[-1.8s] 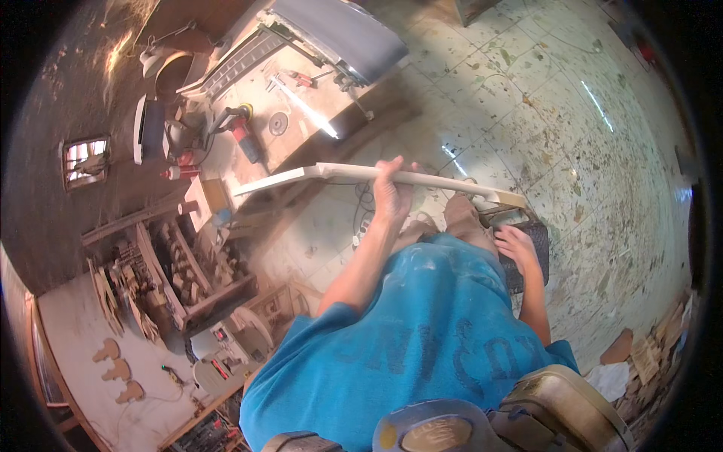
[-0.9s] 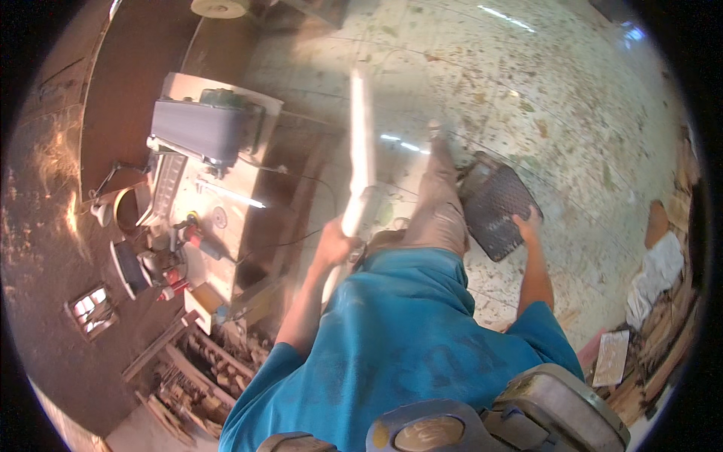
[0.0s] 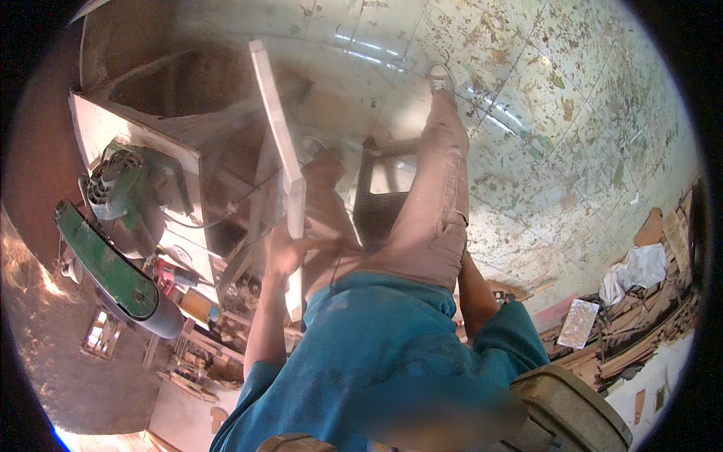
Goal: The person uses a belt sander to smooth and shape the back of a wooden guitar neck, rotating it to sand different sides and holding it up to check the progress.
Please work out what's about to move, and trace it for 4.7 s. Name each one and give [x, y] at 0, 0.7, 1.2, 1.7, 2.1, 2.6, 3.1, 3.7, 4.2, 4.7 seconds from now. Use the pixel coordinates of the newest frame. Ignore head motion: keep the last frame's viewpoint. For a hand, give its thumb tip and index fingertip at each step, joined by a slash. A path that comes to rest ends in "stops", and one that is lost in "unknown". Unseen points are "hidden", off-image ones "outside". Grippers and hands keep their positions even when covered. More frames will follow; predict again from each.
wooden guitar neck: [295, 209] [347, 182] [268, 362] [215, 290] [198, 275] [197, 282] [200, 278] stops
dark woven plastic stool: [386, 201] [359, 224] stops
left hand: [312, 240]/[306, 226] [340, 228]/[337, 197] [304, 306]/[305, 291] [289, 195]/[278, 173] [275, 180]/[267, 158] [278, 190]/[269, 162] [294, 180]/[281, 148] [296, 182]/[287, 146] [301, 180]/[293, 145] [304, 181]/[296, 146]
right hand: [432, 236]/[447, 217] [486, 146]/[489, 133] outside outside/[106, 434] [119, 442]/[99, 417] [120, 433]/[106, 421] [125, 430]/[108, 419] [124, 426]/[107, 412] [124, 423]/[108, 413] [125, 420]/[110, 410]

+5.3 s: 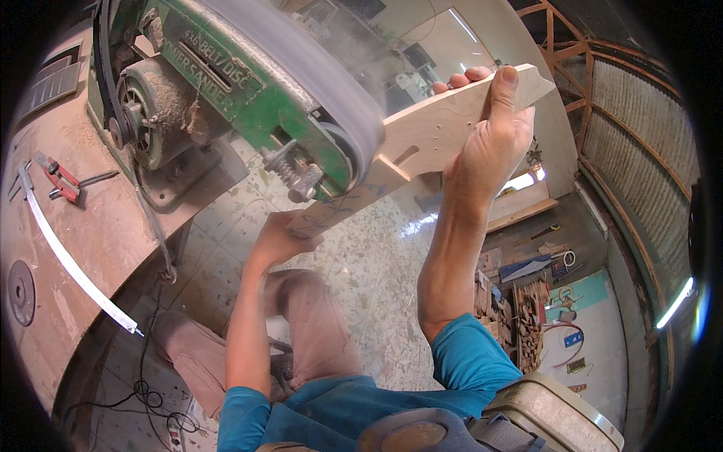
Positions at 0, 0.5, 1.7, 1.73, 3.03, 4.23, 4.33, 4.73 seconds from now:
wooden guitar neck: [371, 186] [369, 188] [370, 191] [370, 191] [375, 178] [391, 160] [388, 165] [382, 173]
left hand: [321, 241]/[314, 227] [322, 242]/[313, 227] [318, 242]/[316, 223] [318, 242]/[316, 223] [317, 229]/[308, 213] [328, 234]/[318, 213] [327, 235]/[318, 214] [324, 238]/[316, 223]

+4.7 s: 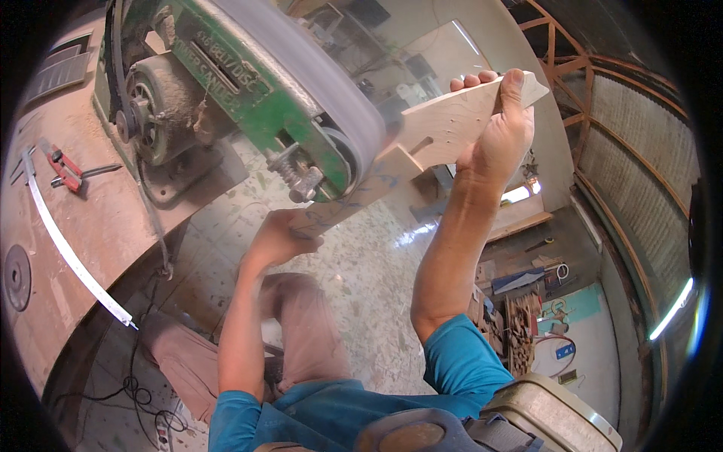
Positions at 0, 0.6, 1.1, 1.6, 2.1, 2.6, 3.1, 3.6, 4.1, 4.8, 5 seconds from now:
wooden guitar neck: [378, 181] [366, 192] [402, 196] [403, 205] [431, 229] [463, 248] [464, 168] [431, 121] [419, 106] stops
left hand: [319, 243]/[312, 227] [319, 249]/[310, 233] [342, 263]/[334, 247] [376, 272]/[363, 238] [400, 211]/[448, 187] [387, 251]/[372, 239] [404, 261]/[377, 246] [375, 229]/[356, 224] [382, 231]/[365, 236] [380, 234]/[364, 238] [377, 237]/[363, 239]
right hand: [523, 73]/[503, 79] [501, 78]/[484, 85] [480, 136]/[446, 123] [409, 212]/[395, 205] [431, 235]/[416, 235] [488, 241]/[496, 226] [515, 99]/[500, 85] [492, 18]/[476, 12] [443, 2]/[437, 2] stops

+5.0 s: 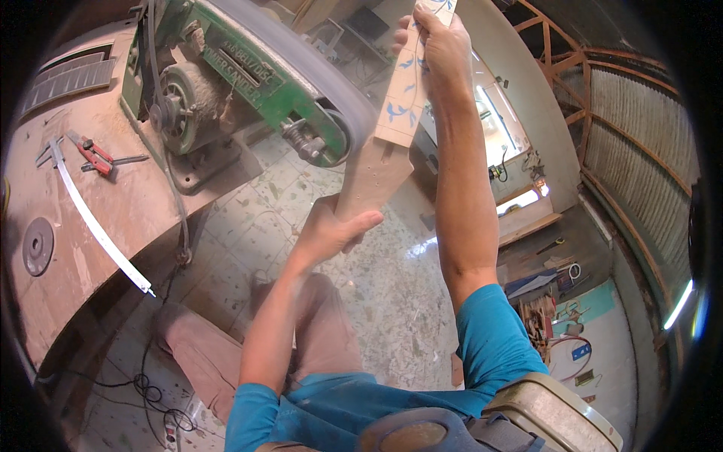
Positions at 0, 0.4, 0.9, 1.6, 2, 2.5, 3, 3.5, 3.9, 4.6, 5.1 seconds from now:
wooden guitar neck: [404, 99] [403, 103] [404, 106] [407, 107] [405, 107] [408, 109] [408, 112] [402, 117] [437, 132] [429, 109] [422, 109]
left hand: [379, 215]/[367, 221] [376, 217]/[362, 222] [373, 220]/[359, 226] [371, 223]/[356, 229] [370, 223]/[355, 229] [370, 224]/[353, 227] [366, 224]/[351, 228] [361, 228]/[349, 233] [366, 217]/[341, 211] [372, 210]/[351, 203] [361, 213]/[345, 203]
right hand: [420, 9]/[416, 13] [424, 13]/[416, 19] [423, 16]/[423, 20] [427, 19]/[425, 23] [429, 21]/[425, 25] [434, 24]/[429, 27] [438, 27]/[433, 32] [432, 32]/[430, 39] [501, 66]/[478, 44] [475, 28]/[468, 24] [464, 30]/[462, 34]

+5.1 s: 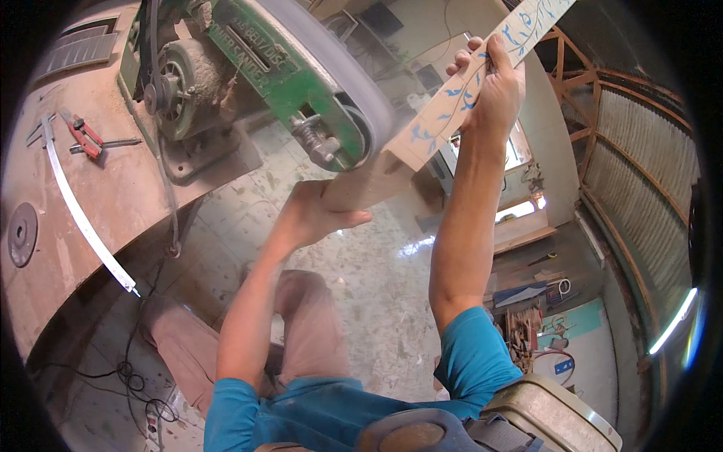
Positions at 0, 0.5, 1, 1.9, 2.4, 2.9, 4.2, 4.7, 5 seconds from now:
wooden guitar neck: [443, 115] [442, 120] [443, 119] [439, 122] [431, 126] [421, 129] [413, 232] [417, 182] [457, 210]
left hand: [365, 219]/[348, 206] [359, 216]/[342, 196] [355, 218]/[343, 195] [354, 219]/[345, 197] [351, 221]/[344, 198] [346, 225]/[338, 204] [420, 262]/[406, 246] [433, 201]/[416, 205] [428, 229]/[405, 227]
right hand: [498, 38]/[494, 41] [507, 44]/[498, 49] [510, 45]/[500, 48] [503, 45]/[494, 48] [500, 43]/[489, 50] [485, 46]/[474, 49] [438, 261]/[422, 247] [436, 257]/[409, 246] [562, 172]/[537, 126]

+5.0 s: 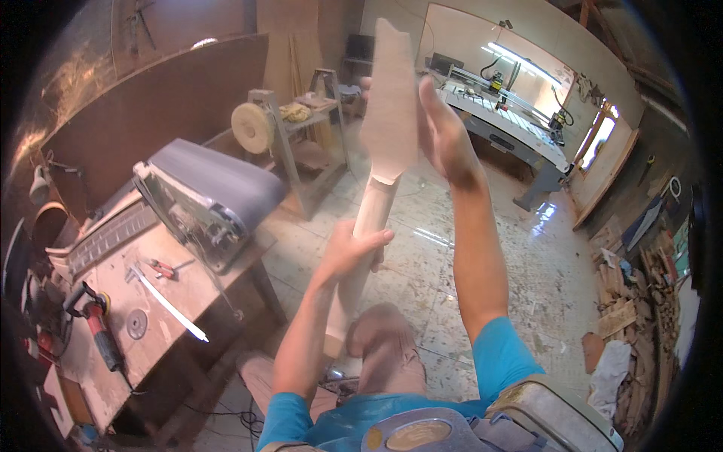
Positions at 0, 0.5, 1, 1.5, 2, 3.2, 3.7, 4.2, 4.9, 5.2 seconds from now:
wooden guitar neck: [374, 209] [329, 227] [299, 238] [298, 236] [301, 232] [304, 226] [309, 223] [301, 233] [306, 226] [311, 220]
left hand: [387, 235]/[377, 241] [345, 291]/[331, 281] [328, 295]/[320, 284] [332, 298]/[328, 282] [334, 299]/[333, 281] [336, 293]/[345, 265] [343, 285]/[347, 269] [345, 292]/[335, 277] [344, 287]/[346, 272] [344, 287]/[357, 272]
right hand: [427, 84]/[385, 70] [332, 68]/[300, 77] [256, 96]/[247, 103] [234, 104]/[245, 109] [232, 102]/[252, 108] [220, 111]/[259, 99] [223, 109]/[262, 103] [205, 131]/[237, 119] [211, 123]/[249, 110] [234, 106]/[273, 90]

